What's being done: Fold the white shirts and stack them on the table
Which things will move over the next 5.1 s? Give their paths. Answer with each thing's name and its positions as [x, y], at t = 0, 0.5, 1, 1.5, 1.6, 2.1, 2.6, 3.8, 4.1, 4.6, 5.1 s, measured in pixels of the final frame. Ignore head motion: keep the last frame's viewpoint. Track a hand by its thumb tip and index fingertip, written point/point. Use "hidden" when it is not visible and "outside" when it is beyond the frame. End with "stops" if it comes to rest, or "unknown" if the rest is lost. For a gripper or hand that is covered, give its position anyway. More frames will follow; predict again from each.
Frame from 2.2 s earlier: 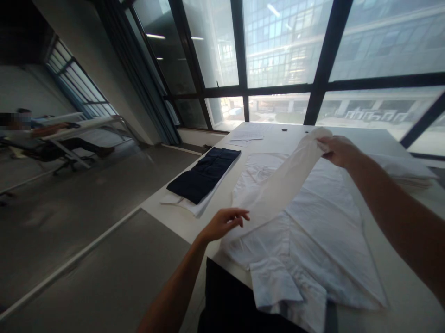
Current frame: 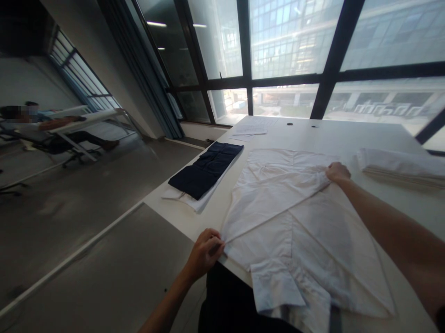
white long-sleeved shirt: [296, 218] [296, 218] [294, 217] [295, 216] [294, 216] [294, 213] [292, 211] [290, 191] stops
left hand: [221, 244]/[223, 247] [244, 207]/[249, 199] [230, 190]/[231, 189] [232, 187]/[232, 188] [232, 188]/[234, 185] [234, 197]/[238, 189] unknown
right hand: [328, 170]/[329, 169] [252, 195]/[247, 184] [243, 203]/[242, 190] [243, 206]/[242, 191] [243, 206]/[242, 191] [243, 205]/[242, 191] [299, 175]/[300, 167] [314, 180]/[316, 172] [315, 180]/[315, 173] [314, 182]/[313, 173] [321, 188]/[316, 178]

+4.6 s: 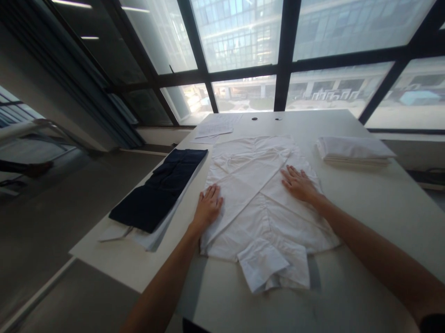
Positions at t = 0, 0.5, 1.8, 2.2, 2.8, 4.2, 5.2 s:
left hand: [220, 198]/[220, 188] [226, 205]/[224, 193] [231, 198]/[228, 186] [239, 210]/[243, 198] [238, 209]/[242, 196] stops
right hand: [283, 181]/[281, 171] [290, 187]/[285, 176] [291, 187]/[284, 177] [282, 192]/[278, 180] [288, 216]/[278, 201] [310, 195]/[311, 182] [310, 195]/[311, 184]

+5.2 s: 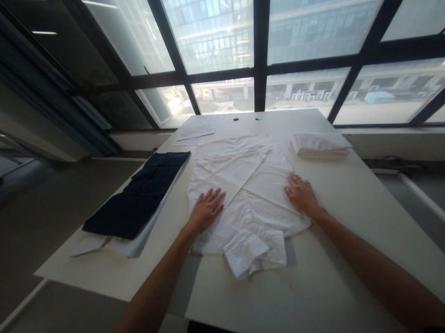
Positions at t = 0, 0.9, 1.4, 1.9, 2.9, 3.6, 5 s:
right hand: [287, 187]/[287, 177] [287, 187]/[288, 177] [287, 187]/[287, 177] [285, 189]/[285, 178] [273, 197]/[269, 186] stops

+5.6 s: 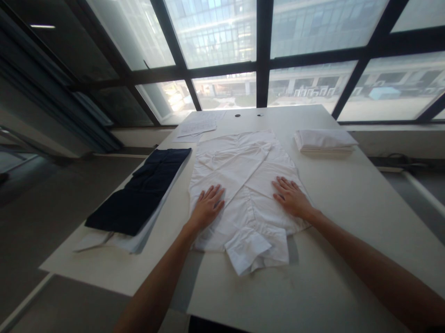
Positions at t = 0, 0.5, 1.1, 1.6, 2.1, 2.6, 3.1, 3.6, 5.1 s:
right hand: [276, 194]/[273, 182] [280, 190]/[280, 179] [280, 190]/[280, 179] [280, 191]/[280, 180] [273, 199]/[265, 191] [274, 199]/[270, 187] stops

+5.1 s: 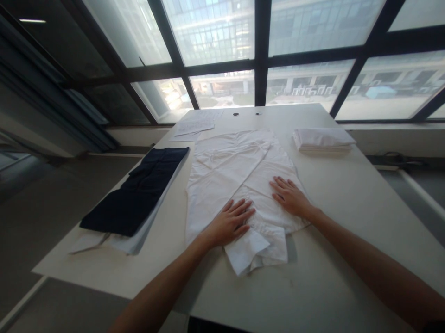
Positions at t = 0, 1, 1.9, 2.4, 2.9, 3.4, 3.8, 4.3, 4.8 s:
white long-sleeved shirt: [243, 186] [243, 187] [245, 185] [244, 184] [245, 183] [245, 184] [251, 191] [256, 194] [261, 200]
left hand: [249, 228]/[257, 212] [247, 229]/[255, 214] [229, 229]/[225, 238] [229, 226]/[231, 217] [252, 239]/[253, 213] [242, 246]/[238, 221] [270, 274]/[263, 239] [218, 192]/[221, 185] [212, 208]/[216, 202]
right hand: [274, 195]/[269, 184] [271, 212]/[260, 202] [273, 216]/[278, 223] [274, 215]/[272, 216] [246, 240]/[248, 213] [257, 235]/[256, 216] [275, 226]/[275, 219] [273, 238]/[270, 232] [300, 232]/[304, 236]

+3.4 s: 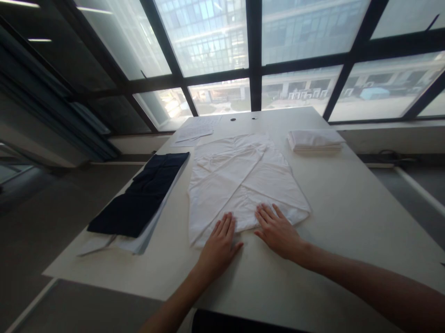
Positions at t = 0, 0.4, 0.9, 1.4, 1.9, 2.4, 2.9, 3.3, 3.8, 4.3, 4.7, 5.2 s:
white long-sleeved shirt: [243, 183] [249, 190] [253, 192] [258, 198] [253, 210] [247, 212] [249, 213] [247, 213] [245, 193] [246, 189] stops
left hand: [242, 242]/[237, 219] [268, 266]/[261, 234] [218, 192]/[220, 185] [213, 207]/[216, 202] [224, 265]/[229, 264] [212, 276]/[222, 259] [187, 282]/[195, 257] [165, 275]/[176, 266] [161, 220]/[163, 218] [189, 195]/[184, 202] [185, 200]/[183, 206] [185, 201]/[181, 207]
right hand: [255, 230]/[254, 213] [272, 221]/[272, 215] [270, 232]/[268, 226] [295, 225]/[299, 229] [315, 214]/[310, 208] [314, 219]/[303, 208] [332, 260]/[318, 244] [340, 251]/[327, 248] [327, 201]/[326, 201] [305, 186]/[305, 187] [309, 191]/[308, 192] [309, 195]/[310, 195]

